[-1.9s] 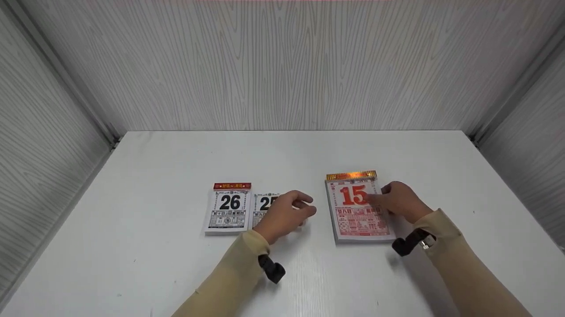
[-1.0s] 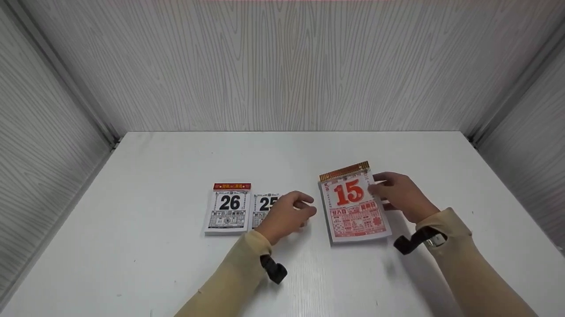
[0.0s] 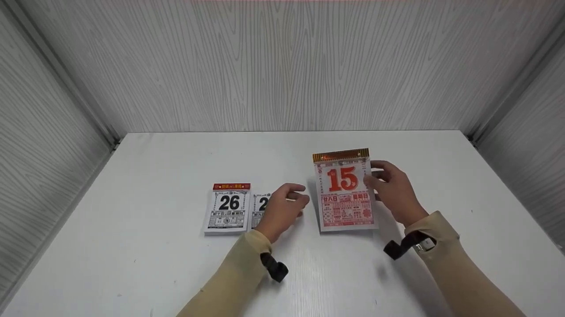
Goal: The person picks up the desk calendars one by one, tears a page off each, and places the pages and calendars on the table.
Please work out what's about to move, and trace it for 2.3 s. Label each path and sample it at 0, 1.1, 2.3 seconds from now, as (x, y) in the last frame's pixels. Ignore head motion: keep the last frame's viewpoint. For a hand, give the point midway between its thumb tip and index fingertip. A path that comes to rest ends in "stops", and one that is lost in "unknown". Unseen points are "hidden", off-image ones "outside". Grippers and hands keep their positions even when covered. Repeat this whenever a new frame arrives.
large red tear-off calendar with gold binding: (344, 191) (321, 189) (312, 186)
red calendar page numbered 15: (345, 195) (321, 194) (312, 192)
left hand: (303, 188) (293, 170) (281, 166)
right hand: (361, 164) (341, 164) (329, 172)

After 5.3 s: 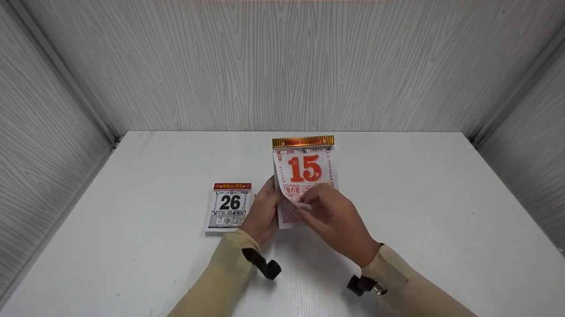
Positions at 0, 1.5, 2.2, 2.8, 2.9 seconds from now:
large red tear-off calendar with gold binding: (305, 182) (312, 191) stops
red calendar page numbered 15: (306, 182) (314, 185) (319, 181) (335, 178) (336, 177)
left hand: (282, 171) (292, 178) stops
right hand: (296, 204) (309, 192) (320, 174) (333, 163) (335, 162)

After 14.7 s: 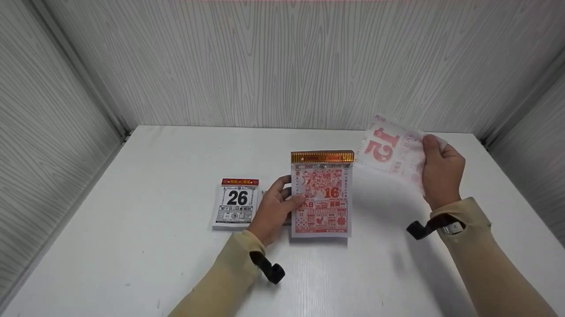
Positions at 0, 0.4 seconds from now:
red calendar page numbered 15: (402, 152) (413, 151)
right hand: (417, 137) (433, 138)

